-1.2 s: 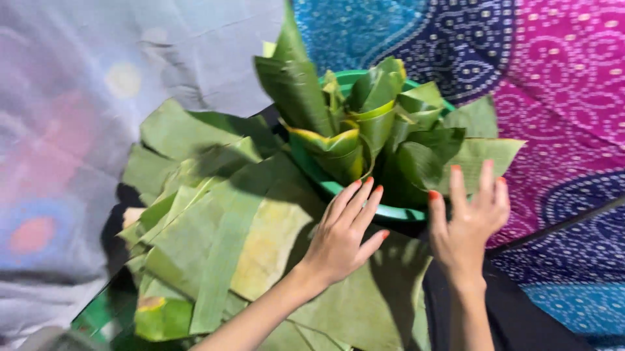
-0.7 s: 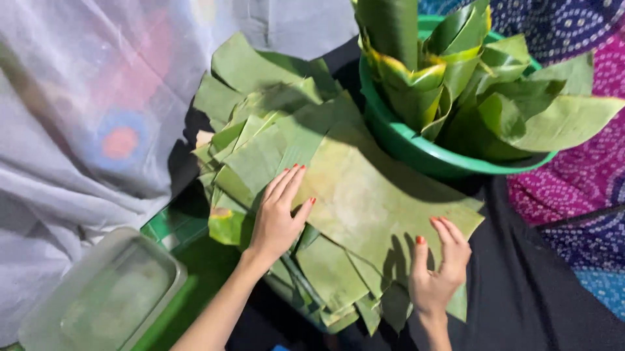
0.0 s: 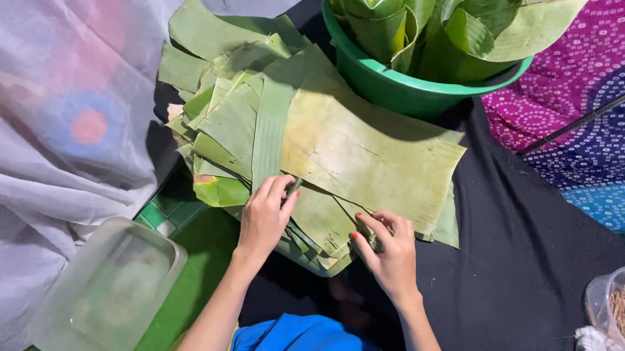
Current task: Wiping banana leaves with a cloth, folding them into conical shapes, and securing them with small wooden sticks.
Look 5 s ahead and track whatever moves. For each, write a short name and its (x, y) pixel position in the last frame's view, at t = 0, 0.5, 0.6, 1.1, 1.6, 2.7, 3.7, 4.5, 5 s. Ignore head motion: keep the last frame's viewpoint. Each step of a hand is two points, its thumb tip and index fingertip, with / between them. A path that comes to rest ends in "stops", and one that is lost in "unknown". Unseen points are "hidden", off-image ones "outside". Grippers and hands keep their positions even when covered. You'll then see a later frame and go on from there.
yellowish banana leaf piece: (366, 156) (374, 149) (377, 148) (397, 136) (379, 149) (431, 151) stops
green rectangular banana leaf piece: hidden hidden hidden (266, 129) (271, 145) (300, 195) (218, 203) (352, 197) (352, 203)
left hand: (294, 196)/(292, 180) (285, 203)/(285, 202) (281, 195)/(280, 195) (304, 168)/(307, 144) (306, 182)/(293, 158) (257, 182)/(259, 166) (121, 224)/(124, 193) (266, 189)/(270, 170) (285, 157)/(280, 158)
right hand: (355, 235)/(360, 214) (375, 197)/(364, 190) (379, 194)/(371, 186) (359, 198)/(357, 171) (340, 190)/(339, 178) (379, 255)/(365, 236) (348, 251)/(336, 229) (433, 237)/(438, 216) (430, 227)/(424, 226)

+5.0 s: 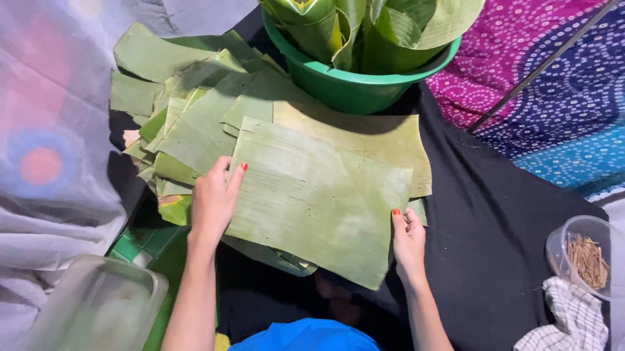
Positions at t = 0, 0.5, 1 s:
green rectangular banana leaf piece: (318, 200) (418, 226) (457, 279)
left hand: (243, 166)/(239, 168) (341, 177)/(339, 175) (391, 232)/(382, 217)
right hand: (398, 211)/(393, 211) (512, 261)/(504, 258) (529, 316)/(541, 318)

